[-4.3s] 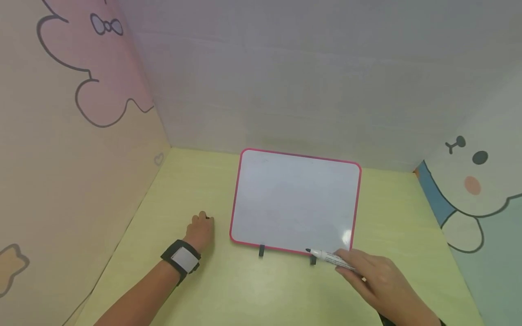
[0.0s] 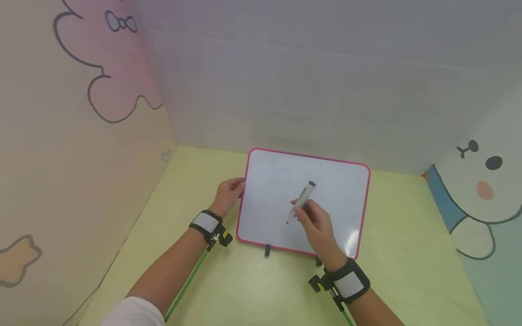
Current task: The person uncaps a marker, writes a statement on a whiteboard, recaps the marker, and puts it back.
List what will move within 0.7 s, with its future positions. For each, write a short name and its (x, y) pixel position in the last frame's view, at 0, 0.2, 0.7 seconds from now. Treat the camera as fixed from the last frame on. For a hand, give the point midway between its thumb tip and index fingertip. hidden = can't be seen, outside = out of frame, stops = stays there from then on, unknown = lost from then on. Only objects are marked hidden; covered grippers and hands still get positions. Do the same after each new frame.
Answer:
white marker pen: (301, 202) (291, 202) (272, 200)
right hand: (293, 206) (281, 204) (264, 199)

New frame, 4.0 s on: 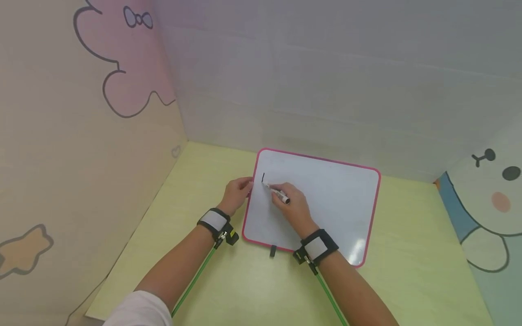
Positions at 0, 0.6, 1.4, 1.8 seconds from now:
white marker pen: (277, 192) (273, 198) (272, 206) (275, 206)
right hand: (270, 191) (267, 196) (265, 204) (267, 205)

